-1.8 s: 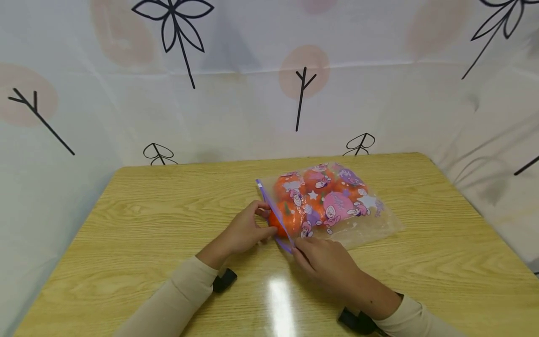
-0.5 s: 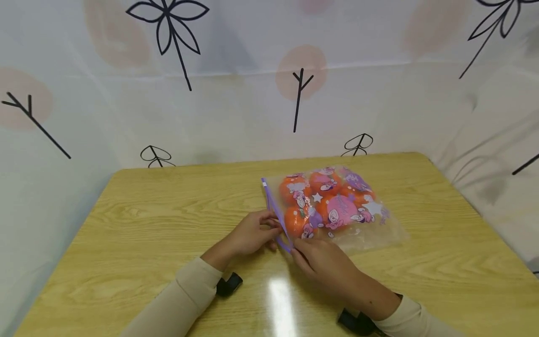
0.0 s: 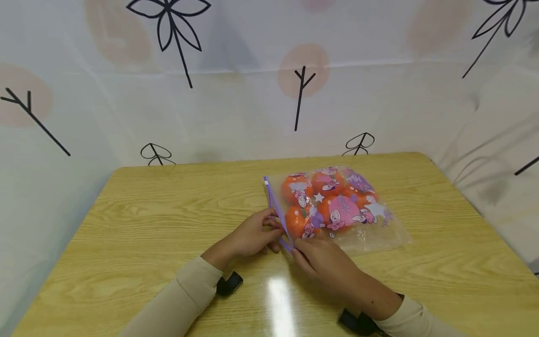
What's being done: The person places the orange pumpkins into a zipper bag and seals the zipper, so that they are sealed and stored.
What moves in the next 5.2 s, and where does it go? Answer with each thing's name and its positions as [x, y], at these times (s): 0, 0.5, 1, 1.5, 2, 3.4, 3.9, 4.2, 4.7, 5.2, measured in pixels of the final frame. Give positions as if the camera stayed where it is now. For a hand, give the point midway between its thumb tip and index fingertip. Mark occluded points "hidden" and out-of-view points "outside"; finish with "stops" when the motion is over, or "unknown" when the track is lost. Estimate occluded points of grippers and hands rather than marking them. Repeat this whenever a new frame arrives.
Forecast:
left hand: [293, 227] [295, 229] [293, 230] [295, 230] [298, 227] [289, 219] [275, 201] [273, 190] [279, 183] [279, 180]

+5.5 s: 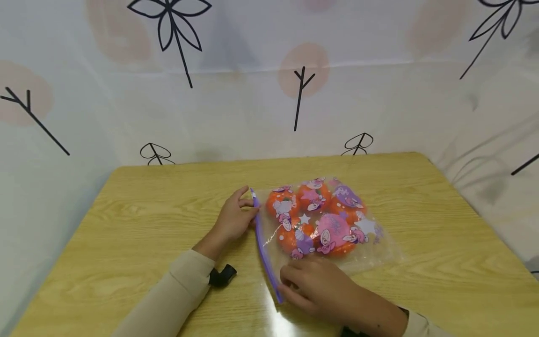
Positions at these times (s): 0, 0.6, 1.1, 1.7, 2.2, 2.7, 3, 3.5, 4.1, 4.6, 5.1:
clear printed zipper bag with purple zip: [321, 227] [321, 228] [317, 234] [316, 233] [314, 233] [313, 233] [313, 233] [312, 235] [312, 230] [308, 227] [310, 224]
small orange pumpkin: [296, 239] [295, 237] [297, 240] [296, 240] [295, 242] [294, 243] [294, 243] [294, 247] [293, 241] [289, 236] [288, 231]
left hand: [262, 197] [263, 199] [265, 198] [269, 199] [265, 196] [264, 197] [265, 196] [266, 198] [268, 202] [267, 202] [269, 207]
right hand: [289, 291] [289, 268] [283, 189] [273, 192] [275, 193] [266, 189] [265, 190] [265, 191] [271, 183] [272, 176] [282, 167]

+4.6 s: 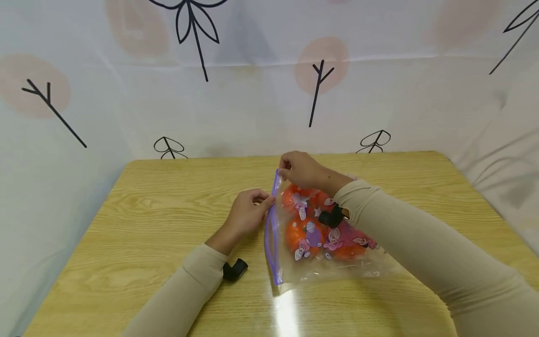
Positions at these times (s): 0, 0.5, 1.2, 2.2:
small orange pumpkin: [304, 236] [303, 230] [304, 221] [302, 226]
left hand: [283, 201] [285, 206] [282, 226] [279, 233]
right hand: [288, 174] [298, 164] [308, 156] [302, 162]

